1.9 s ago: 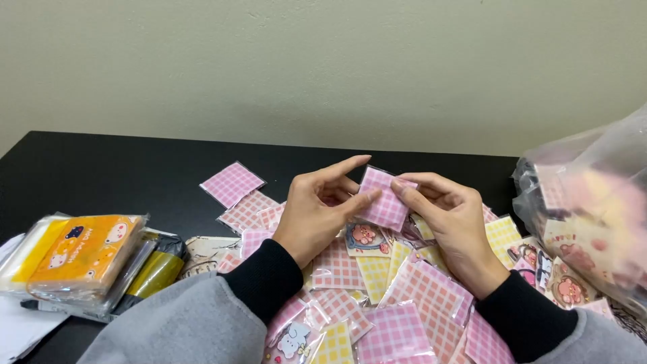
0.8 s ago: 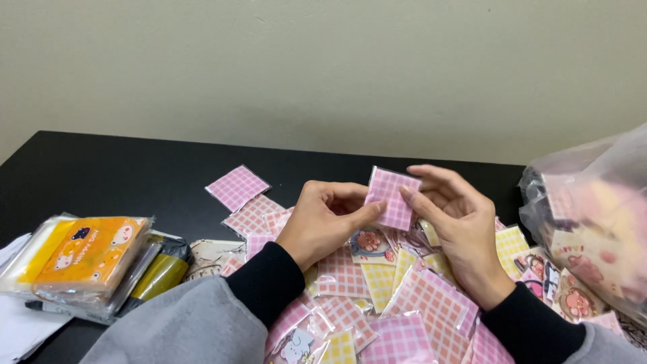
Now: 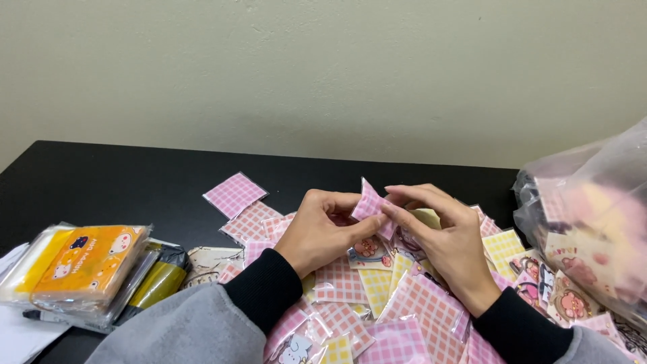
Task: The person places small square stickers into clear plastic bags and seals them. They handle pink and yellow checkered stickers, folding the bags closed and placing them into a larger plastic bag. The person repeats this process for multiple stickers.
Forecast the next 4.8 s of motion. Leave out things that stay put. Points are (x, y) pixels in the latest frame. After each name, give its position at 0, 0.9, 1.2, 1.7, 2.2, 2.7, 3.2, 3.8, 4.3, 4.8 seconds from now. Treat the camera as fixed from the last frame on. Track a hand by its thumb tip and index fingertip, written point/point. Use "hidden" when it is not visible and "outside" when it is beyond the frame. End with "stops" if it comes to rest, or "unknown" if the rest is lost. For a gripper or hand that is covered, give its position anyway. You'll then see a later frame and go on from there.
pink checkered packet in clear sleeve: (375, 209) (382, 218) (383, 213) (385, 203) (386, 207) (386, 207) (386, 207) (387, 211) (389, 207) (382, 214)
dark blue hair tie: hidden hidden hidden hidden hidden hidden hidden hidden (500, 190) outside
left hand: (390, 221)/(392, 216) (379, 226)/(393, 222) (385, 227)/(390, 226) (385, 211)/(383, 187) (382, 212)/(381, 189) (381, 213)/(379, 186) (379, 215)/(378, 184) (382, 219)/(379, 182) (383, 216)/(382, 180) (374, 220)/(371, 192)
right hand: (382, 210)/(385, 186) (400, 205)/(398, 197) (415, 193)/(409, 184) (425, 187)/(407, 182) (410, 187)/(396, 189) (426, 176)/(404, 191) (416, 182)/(397, 207) (408, 192)/(420, 225) (469, 164)/(485, 200) outside

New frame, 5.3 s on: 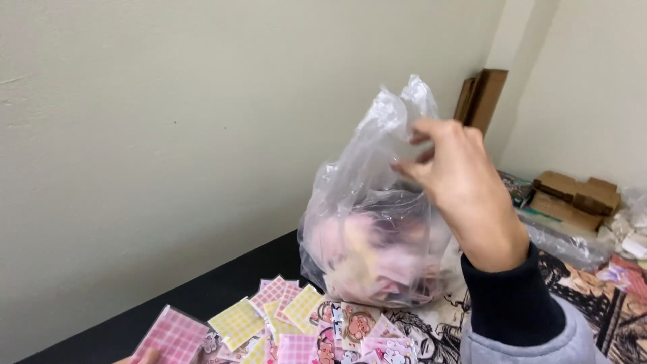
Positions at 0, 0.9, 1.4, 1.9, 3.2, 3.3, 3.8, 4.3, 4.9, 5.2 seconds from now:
pink checkered packet in clear sleeve: (172, 339) (210, 333) (185, 326) (172, 318) (182, 339) (182, 341) (175, 349) (182, 345) stops
left hand: (196, 336)/(196, 316) (204, 356)/(203, 329) (168, 342)/(181, 328) (146, 341)/(166, 313) (144, 342)/(159, 323) (145, 344)/(160, 325) (152, 347)/(161, 333) (150, 347)/(162, 333) (164, 361)/(174, 339) (173, 353)/(178, 343)
right hand: (389, 171)/(400, 143) (280, 254)/(280, 249) (242, 294)/(232, 314) (232, 299)/(224, 312) (213, 327)/(208, 320) (211, 329)/(206, 323) (203, 336)/(197, 330) (220, 322)/(218, 311) (223, 320)/(221, 309) (219, 325)/(216, 314)

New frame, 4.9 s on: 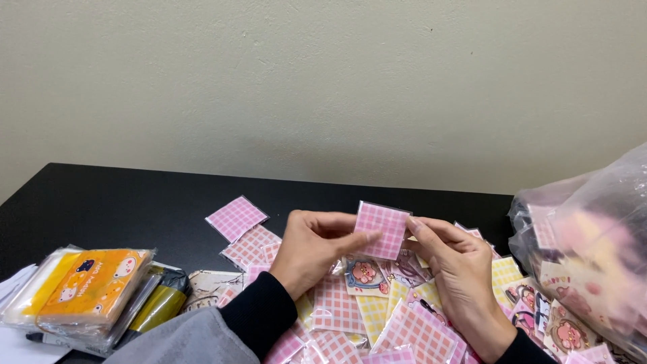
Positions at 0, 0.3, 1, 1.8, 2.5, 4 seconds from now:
left hand: (377, 236)/(380, 223) (371, 234)/(372, 229) (364, 234)/(372, 227) (377, 234)/(380, 227) (360, 215)/(360, 205) (362, 223)/(363, 216)

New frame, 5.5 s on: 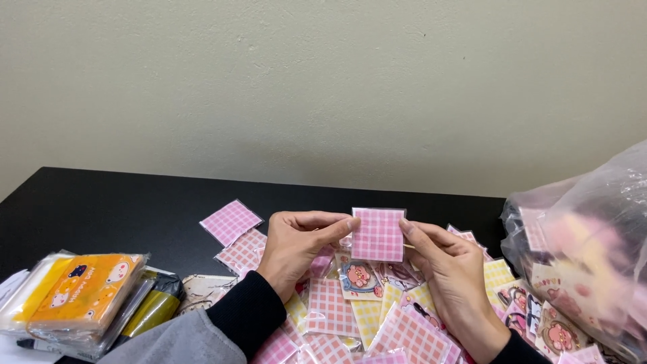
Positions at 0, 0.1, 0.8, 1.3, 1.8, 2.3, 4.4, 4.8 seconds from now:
pink checkered packet in clear sleeve: (378, 235) (378, 235) (376, 236) (370, 241) (364, 252) (468, 187) hidden hidden
left hand: (355, 225)/(355, 218) (355, 224)/(354, 218) (354, 226)/(351, 221) (370, 234)/(370, 214) (365, 229)/(368, 231) (339, 213)/(361, 224) (344, 212)/(363, 228) (347, 213)/(365, 228)
right hand: (410, 231)/(401, 221) (410, 232)/(402, 221) (409, 231)/(402, 222) (402, 236)/(393, 227) (392, 241)/(385, 234) (507, 173)/(503, 169) unknown

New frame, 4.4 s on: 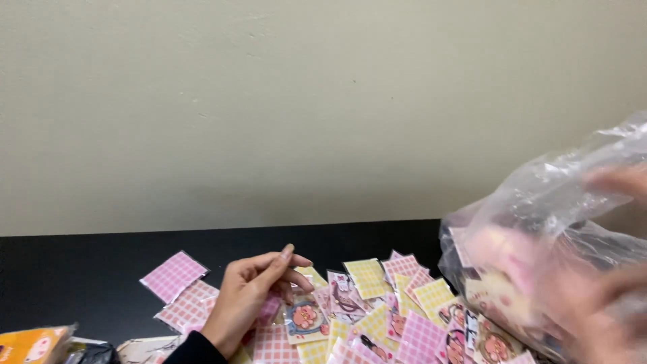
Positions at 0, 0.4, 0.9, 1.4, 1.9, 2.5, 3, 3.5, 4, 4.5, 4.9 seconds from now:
left hand: (291, 251)/(312, 265) (293, 253)/(313, 265) (326, 297)/(315, 260) (336, 304)/(304, 221) (336, 304)/(296, 217) (337, 304)/(297, 218) (337, 304)/(299, 220) (336, 305)/(300, 222) (336, 304)/(301, 223) (336, 305)/(302, 223) (333, 303)/(305, 229)

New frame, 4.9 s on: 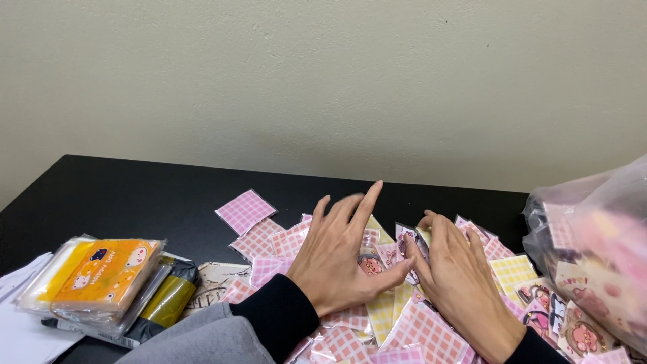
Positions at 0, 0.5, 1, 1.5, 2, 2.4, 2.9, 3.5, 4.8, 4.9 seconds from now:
yellow checkered packet in clear sleeve: (423, 237) (423, 237) (421, 233) (397, 229) (391, 216) (385, 222) (386, 232) (388, 237) (392, 225) (391, 222)
left hand: (407, 263)/(382, 182) (388, 257)/(385, 216) (390, 250)/(384, 219) (391, 238)/(393, 234) (386, 220)/(392, 235) (387, 235)/(393, 229) (393, 247)/(398, 228) (396, 251)/(392, 235) (385, 241)/(385, 223) (383, 236)/(381, 220)
right hand: (408, 246)/(418, 232) (406, 242)/(417, 214) (427, 233)/(417, 209) (413, 230)/(411, 202) (406, 243)/(404, 215) (395, 241)/(394, 202) (402, 236)/(399, 215) (404, 232)/(401, 226) (432, 216)/(426, 205) (431, 216)/(426, 201)

